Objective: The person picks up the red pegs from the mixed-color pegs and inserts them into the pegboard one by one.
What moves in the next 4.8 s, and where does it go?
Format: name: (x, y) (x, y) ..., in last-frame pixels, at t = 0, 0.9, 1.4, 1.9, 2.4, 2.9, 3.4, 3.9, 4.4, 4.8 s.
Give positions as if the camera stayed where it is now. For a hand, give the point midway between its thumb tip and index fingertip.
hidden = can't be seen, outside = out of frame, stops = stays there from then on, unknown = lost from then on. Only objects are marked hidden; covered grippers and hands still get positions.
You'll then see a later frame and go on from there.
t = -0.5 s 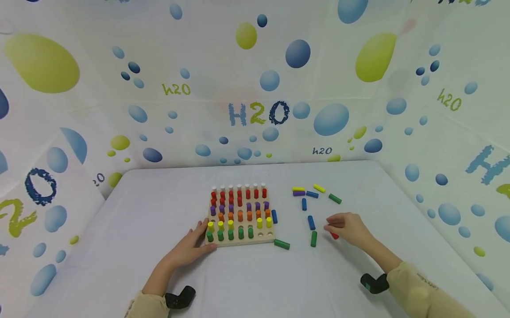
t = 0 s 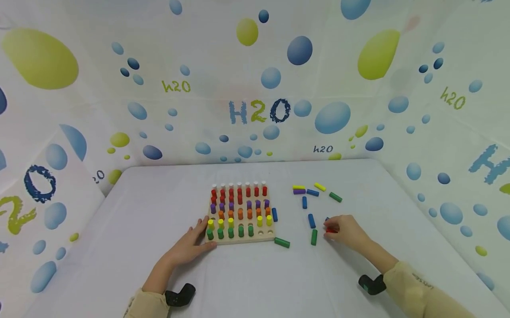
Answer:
red wooden peg: (331, 231) (333, 232) (327, 224) (322, 222) (308, 212) (290, 204) (269, 195) (257, 192) (249, 193) (249, 194)
blue wooden peg: (328, 220) (341, 208) stops
right hand: (317, 231) (322, 235) (319, 225) (314, 219) (301, 210) (282, 202) (262, 193) (250, 190) (243, 191) (242, 196)

